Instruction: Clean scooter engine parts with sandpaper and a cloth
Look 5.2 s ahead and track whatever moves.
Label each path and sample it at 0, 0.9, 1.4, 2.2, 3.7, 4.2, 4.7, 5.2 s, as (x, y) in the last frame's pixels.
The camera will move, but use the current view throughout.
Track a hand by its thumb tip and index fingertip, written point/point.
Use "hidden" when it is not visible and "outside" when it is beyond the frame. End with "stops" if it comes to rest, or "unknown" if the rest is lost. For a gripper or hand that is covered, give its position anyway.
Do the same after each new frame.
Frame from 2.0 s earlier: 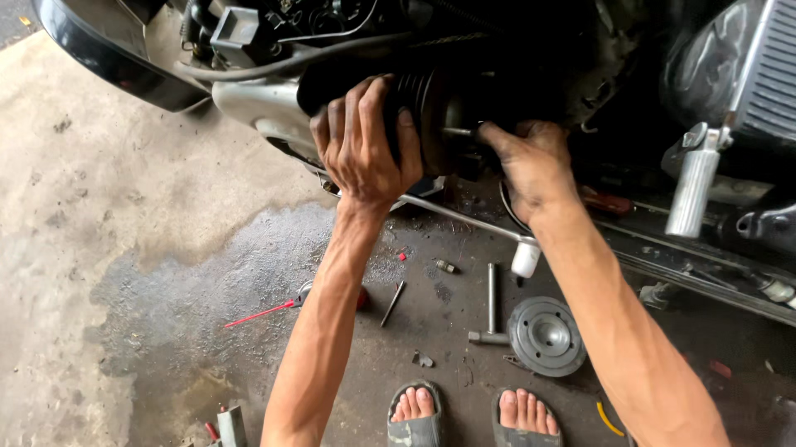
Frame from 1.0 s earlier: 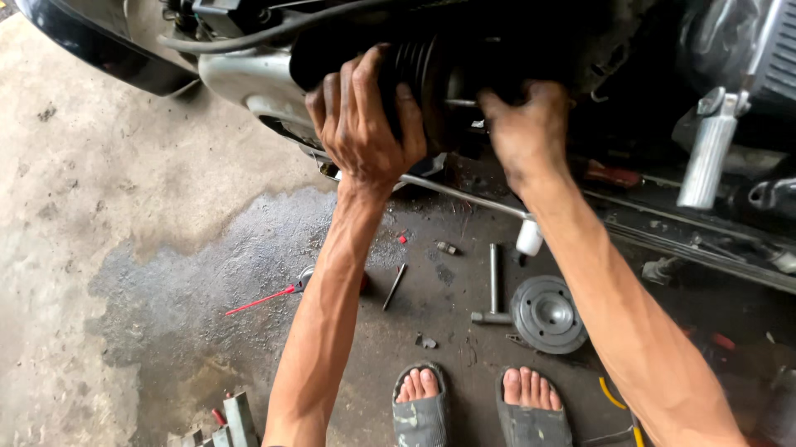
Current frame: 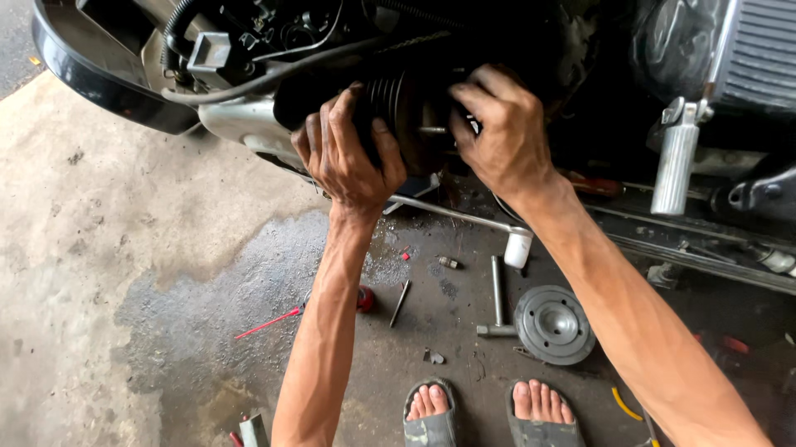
small dark piece of sandpaper: (461, 112) (447, 121) (468, 119) (449, 113) (470, 116) (440, 129) (478, 118) (471, 132)
right hand: (456, 106)/(450, 89) (461, 99)/(437, 98) (457, 119)/(460, 116) (458, 88)/(445, 87) (466, 130)/(480, 136) (463, 120)/(436, 106) (467, 135)/(474, 97) (461, 128)/(449, 128)

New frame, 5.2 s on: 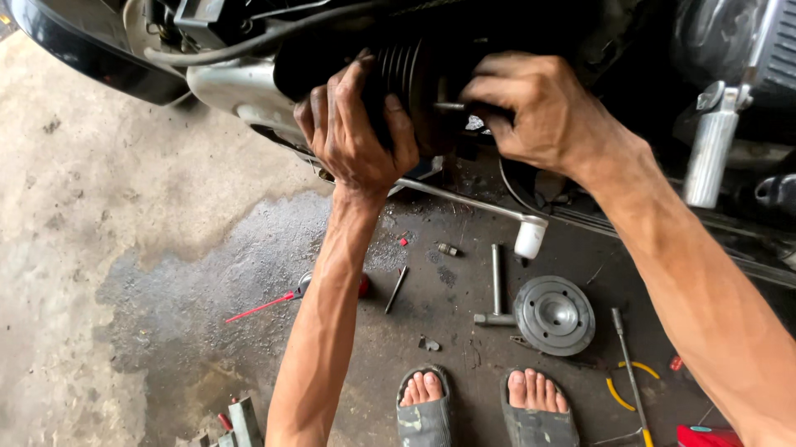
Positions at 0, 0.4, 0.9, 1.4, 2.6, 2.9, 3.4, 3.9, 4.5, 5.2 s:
small dark piece of sandpaper: (485, 110) (492, 118) (481, 118) (473, 121) (479, 130) (473, 128) (483, 129) (490, 120) (486, 93) (511, 87)
left hand: (389, 94)/(370, 59) (388, 95)/(368, 59) (380, 101)/(364, 68) (386, 114)/(369, 86) (393, 128)/(378, 87) (394, 126)/(376, 77) (392, 129)/(378, 85) (391, 128)/(375, 92) (396, 126)/(380, 85) (389, 130)/(374, 94)
right hand: (474, 106)/(461, 105) (482, 107)/(471, 104) (478, 107)/(484, 111) (485, 96)/(476, 108) (476, 116)/(478, 124) (472, 113)/(465, 123) (490, 108)/(484, 114) (470, 113)/(464, 110) (445, 108)/(447, 102) (481, 81)/(483, 85)

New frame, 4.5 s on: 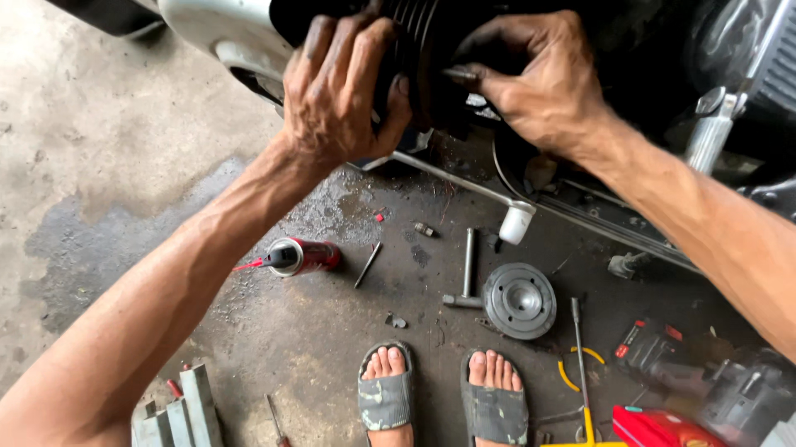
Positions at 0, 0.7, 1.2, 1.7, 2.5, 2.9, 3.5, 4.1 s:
small dark piece of sandpaper: (498, 57) (523, 55) (507, 85) (481, 78) (491, 71) (495, 71) (500, 63) (479, 69)
right hand: (452, 68)/(455, 61) (492, 44)/(493, 48) (477, 71)/(477, 84) (473, 84)/(486, 104) (488, 91)/(484, 95) (486, 87)/(494, 68) (476, 56)/(477, 55) (484, 61)/(462, 35)

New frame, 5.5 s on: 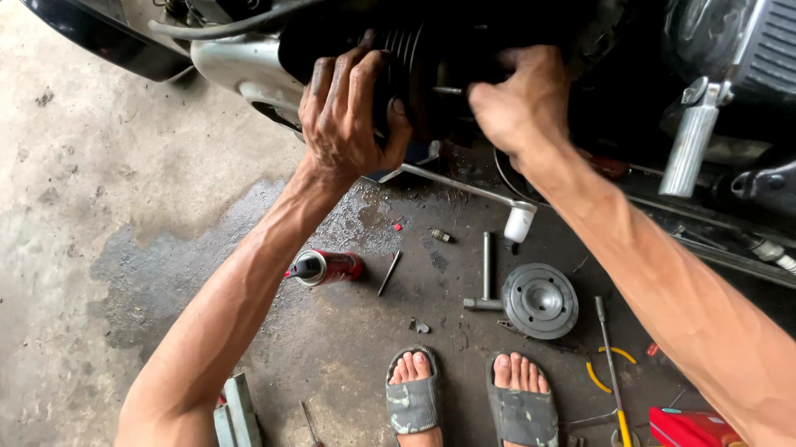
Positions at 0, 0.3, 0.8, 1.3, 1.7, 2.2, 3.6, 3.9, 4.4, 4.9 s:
small dark piece of sandpaper: (493, 72) (497, 64) (491, 70) (470, 95) (482, 58) (480, 57) (476, 95) (473, 107) (486, 93) (485, 82)
right hand: (481, 93)/(468, 71) (477, 93)/(487, 92) (488, 94)/(487, 93) (455, 74)/(446, 78) (444, 68)/(444, 54) (446, 64)/(451, 57) (447, 87)/(455, 87) (465, 87)/(465, 94) (480, 80)/(473, 70) (471, 75)/(466, 59)

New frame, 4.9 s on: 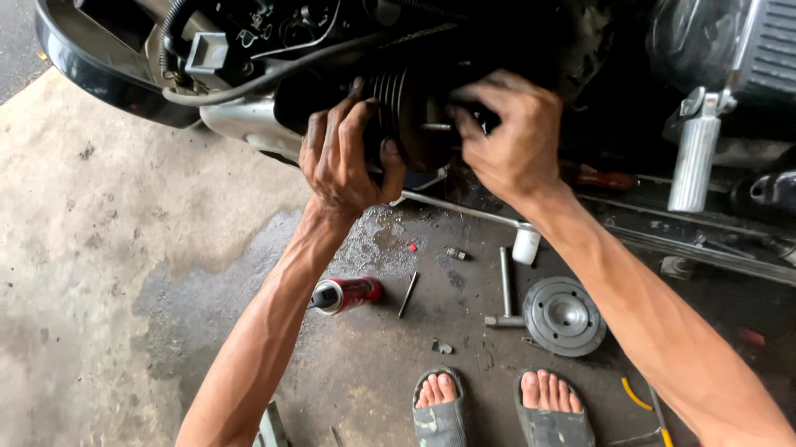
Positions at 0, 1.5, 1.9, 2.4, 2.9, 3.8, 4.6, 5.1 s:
small dark piece of sandpaper: (475, 114) (461, 125) (461, 135) (461, 123) (464, 122) (466, 123) (472, 113) (468, 117)
right hand: (461, 109)/(453, 95) (454, 114)/(445, 108) (451, 132)/(443, 123) (456, 112)/(440, 110) (456, 115)/(451, 108) (453, 115)/(447, 109) (457, 107)/(453, 101) (453, 117)/(449, 106)

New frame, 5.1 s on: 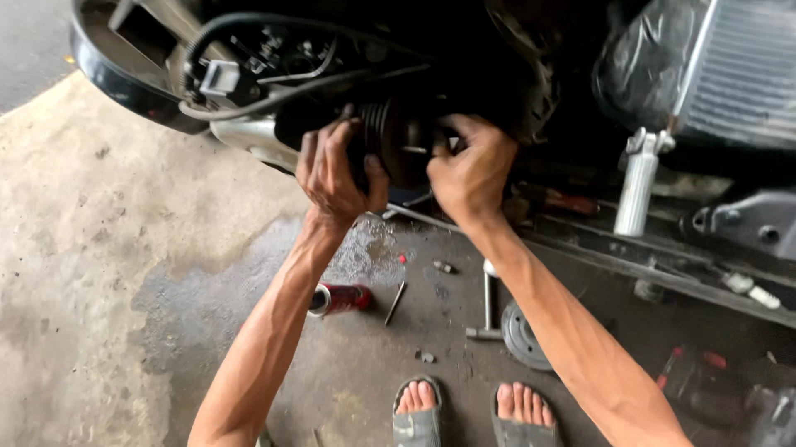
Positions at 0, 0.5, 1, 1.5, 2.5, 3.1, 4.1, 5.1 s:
small dark piece of sandpaper: (448, 137) (437, 140) (461, 156) (440, 139) (443, 154) (437, 130) (438, 168) (456, 168)
right hand: (435, 136)/(431, 126) (427, 134)/(418, 128) (440, 144)/(445, 140) (438, 120)/(423, 122) (429, 143)/(415, 144) (437, 122)/(423, 116) (421, 160)/(417, 153) (450, 170)/(438, 155)

